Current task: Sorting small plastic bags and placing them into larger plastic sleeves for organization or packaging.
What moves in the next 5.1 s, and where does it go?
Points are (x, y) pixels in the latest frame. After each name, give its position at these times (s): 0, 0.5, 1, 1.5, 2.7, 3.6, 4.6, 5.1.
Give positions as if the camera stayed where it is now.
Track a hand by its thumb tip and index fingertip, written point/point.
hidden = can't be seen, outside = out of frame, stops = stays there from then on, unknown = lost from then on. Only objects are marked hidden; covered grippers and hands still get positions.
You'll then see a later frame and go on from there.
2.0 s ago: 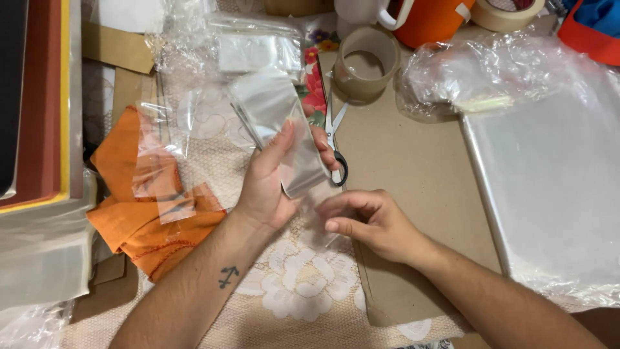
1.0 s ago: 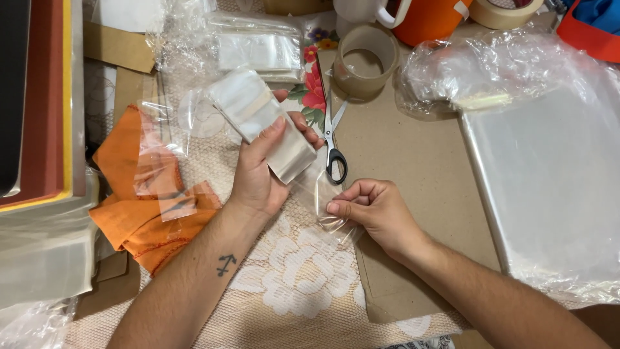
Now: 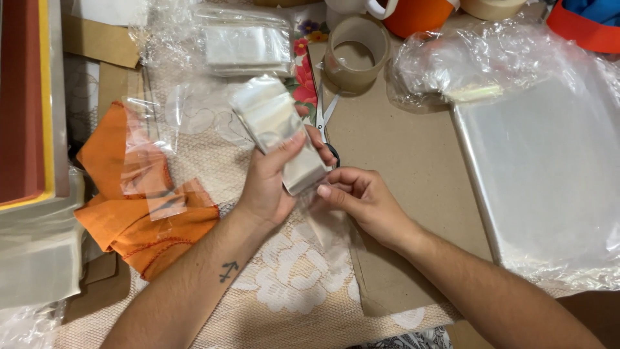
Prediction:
stack of small clear plastic bags: (279, 134) (289, 144) (306, 148) (354, 120) (382, 115) (309, 167) (288, 156) (300, 159)
single small clear plastic bag: (325, 215) (332, 233) (325, 230) (324, 222) (330, 210) (332, 237) (314, 225) (318, 226)
left hand: (299, 132)/(305, 109) (310, 143)/(316, 123) (299, 137)/(332, 137) (326, 152)/(344, 151) (328, 161)/(334, 153) (274, 135)/(330, 130) (278, 122)/(313, 122) (308, 137)/(316, 130)
right hand: (318, 191)/(310, 183) (320, 195)/(339, 168) (323, 187)/(320, 176) (374, 141)/(377, 123) (401, 135)/(398, 126) (325, 209)/(321, 192) (308, 213)/(301, 208) (310, 222)/(303, 201)

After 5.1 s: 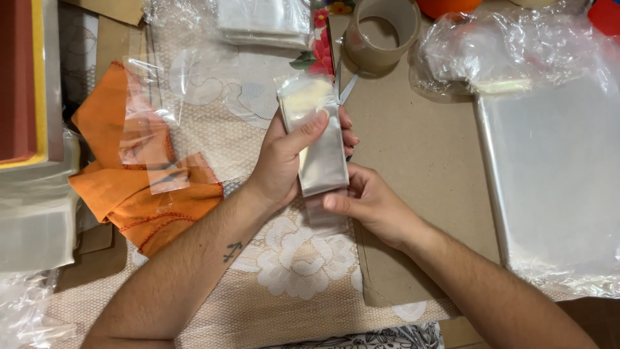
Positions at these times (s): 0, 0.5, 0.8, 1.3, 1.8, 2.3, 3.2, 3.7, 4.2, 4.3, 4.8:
stack of small clear plastic bags: (315, 136) (320, 147) (326, 151) (294, 125) (322, 161) (350, 139) (326, 137) (327, 138) (315, 130) (317, 130) (328, 135)
single small clear plastic bag: (327, 208) (332, 216) (335, 223) (323, 215) (329, 245) (344, 222) (325, 219) (336, 220) (326, 210) (327, 212) hidden
left hand: (326, 113)/(334, 106) (332, 122)/(329, 80) (337, 131)/(333, 88) (301, 98)/(289, 57) (337, 141)/(338, 95) (292, 107)/(315, 71) (338, 149)/(358, 133) (368, 169)/(359, 135) (327, 137)/(347, 119) (329, 140)/(348, 119) (366, 162)/(357, 128)
right hand: (319, 204)/(311, 181) (327, 184)/(319, 184) (328, 184)/(318, 188) (313, 218)/(294, 227) (351, 197)/(334, 195) (346, 168)/(337, 174) (371, 168)/(371, 176) (357, 159)/(371, 140) (361, 194)/(348, 192) (381, 220)/(350, 214) (354, 148)/(361, 154)

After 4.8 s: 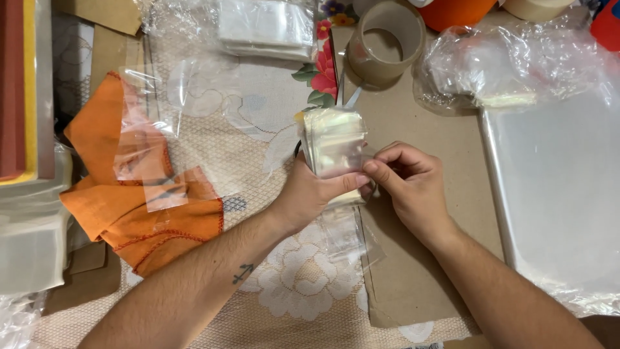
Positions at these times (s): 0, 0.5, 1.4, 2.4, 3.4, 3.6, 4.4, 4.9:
stack of small clear plastic bags: (334, 152) (328, 150) (308, 135) (306, 132) (305, 129) (298, 130) (313, 136) (297, 130)
left hand: (374, 181)/(364, 145) (363, 162)/(356, 153) (322, 144)/(338, 137) (336, 148)/(334, 126) (328, 125)/(328, 114) (323, 123)/(323, 118) (349, 159)/(337, 122) (313, 124)/(327, 112)
right hand: (361, 166)/(368, 172) (431, 174)/(382, 197) (374, 208)/(366, 205) (371, 110)/(372, 122) (355, 121)/(352, 119) (345, 145)/(349, 141) (337, 134)/(346, 137) (351, 157)/(351, 151)

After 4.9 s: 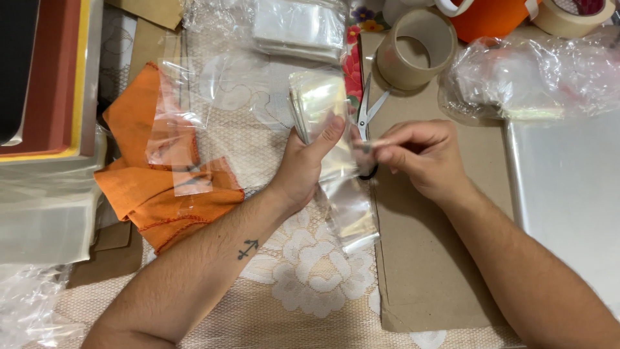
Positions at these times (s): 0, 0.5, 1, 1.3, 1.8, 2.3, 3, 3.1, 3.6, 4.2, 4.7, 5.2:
stack of small clear plastic bags: (323, 126) (329, 128) (325, 128) (332, 130) (336, 132) (333, 131) (328, 132) (324, 131) (345, 142) (348, 143) (344, 141) (341, 133)
left hand: (340, 120)/(352, 111) (367, 145)/(361, 120) (339, 124)/(355, 119) (353, 138)/(363, 137) (375, 153)/(368, 132) (358, 144)/(363, 132) (350, 130)/(355, 124) (341, 118)/(355, 119) (356, 150)/(362, 159) (371, 147)/(368, 150) (357, 147)/(358, 162) (366, 145)/(364, 143)
right hand: (374, 155)/(374, 150) (364, 148)/(371, 135) (368, 159)/(364, 171) (402, 121)/(386, 137) (361, 136)/(362, 143) (387, 114)/(381, 144) (375, 128)/(371, 147) (375, 135)/(375, 165) (337, 149)/(344, 112) (350, 117)/(356, 108) (319, 98)/(319, 105) (383, 100)/(387, 118)

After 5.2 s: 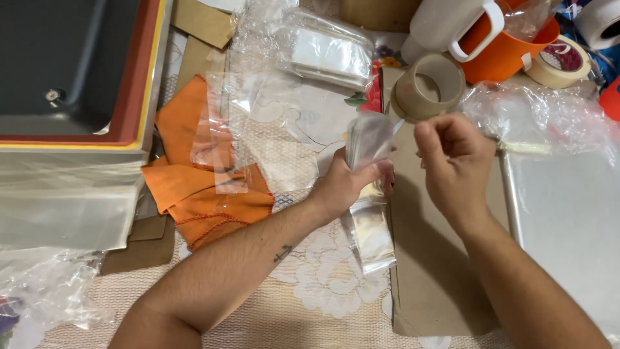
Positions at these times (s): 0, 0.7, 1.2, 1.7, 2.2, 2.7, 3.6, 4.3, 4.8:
stack of small clear plastic bags: (369, 150) (368, 155) (373, 159) (367, 153) (368, 153) (356, 144) (394, 157) (378, 140) (388, 148)
left hand: (392, 162)/(388, 160) (385, 160)/(395, 156) (403, 184)/(396, 162) (389, 167)/(387, 159) (393, 168)/(388, 154) (373, 145)/(380, 140) (428, 187)/(424, 160) (419, 171)/(407, 147) (415, 160)/(418, 152)
right hand: (413, 125)/(414, 140) (448, 201)/(409, 228) (395, 161)/(401, 165) (433, 145)/(417, 164) (406, 158)/(400, 166) (399, 205)/(403, 202) (435, 170)/(424, 173) (438, 180)/(431, 170) (446, 182)/(424, 185)

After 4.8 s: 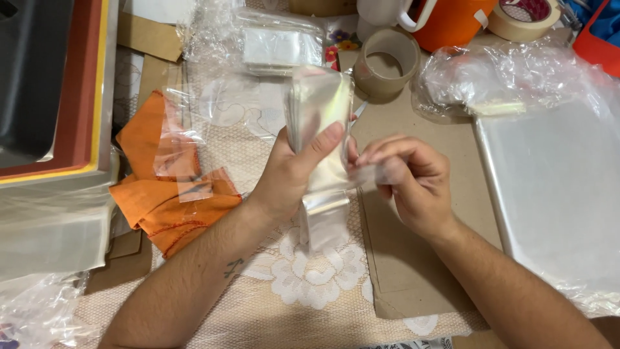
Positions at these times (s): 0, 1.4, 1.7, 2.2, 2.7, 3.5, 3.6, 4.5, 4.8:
stack of small clear plastic bags: (321, 131) (299, 115) (327, 134) (322, 127) (297, 116) (321, 128) (307, 118) (307, 116) (335, 143)
left hand: (345, 139)/(355, 130) (338, 121)/(339, 118) (363, 160)/(359, 140) (352, 132)/(358, 133) (330, 125)/(334, 123) (346, 135)/(345, 119) (330, 116)/(338, 112) (338, 122)/(348, 131) (365, 171)/(360, 142)
right hand: (387, 157)/(370, 164) (383, 206)/(353, 220) (368, 158)/(375, 146) (387, 139)/(372, 145) (377, 180)/(356, 203) (386, 153)/(366, 162) (396, 167)/(362, 180) (357, 200)/(350, 195) (361, 162)/(366, 145)

